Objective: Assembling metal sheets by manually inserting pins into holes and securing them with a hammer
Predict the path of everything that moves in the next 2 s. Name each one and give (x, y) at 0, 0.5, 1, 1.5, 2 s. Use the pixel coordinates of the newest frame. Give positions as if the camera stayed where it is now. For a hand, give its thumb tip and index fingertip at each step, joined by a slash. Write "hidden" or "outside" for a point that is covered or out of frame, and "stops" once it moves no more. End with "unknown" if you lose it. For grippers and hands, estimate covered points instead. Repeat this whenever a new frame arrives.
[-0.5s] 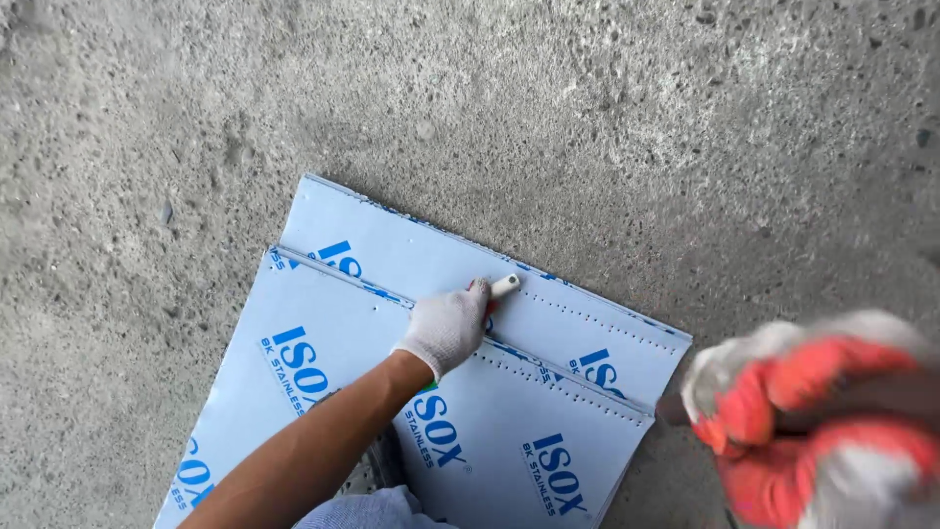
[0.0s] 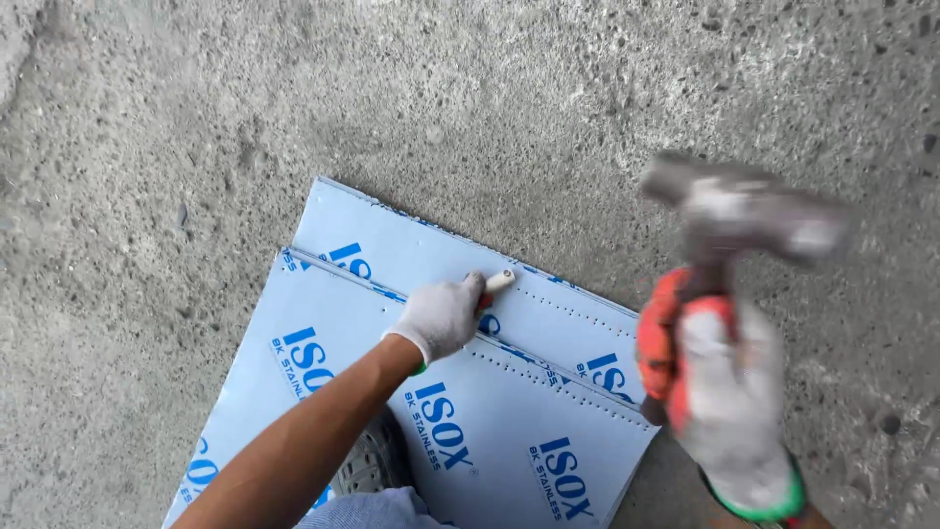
metal hammer: (720, 250) (580, 298) (542, 307) (491, 208) (529, 334)
white pin-setting punch tool: (498, 282) (490, 292) (497, 292) (432, 269) (457, 273)
left hand: (481, 298)/(470, 299) (476, 318)/(468, 315) (465, 300)/(461, 292) (427, 312)/(414, 291) (435, 302)/(428, 296)
right hand: (662, 310)/(643, 313) (578, 362)/(572, 353) (546, 346)/(558, 367) (493, 253)/(493, 309) (558, 402)/(509, 374)

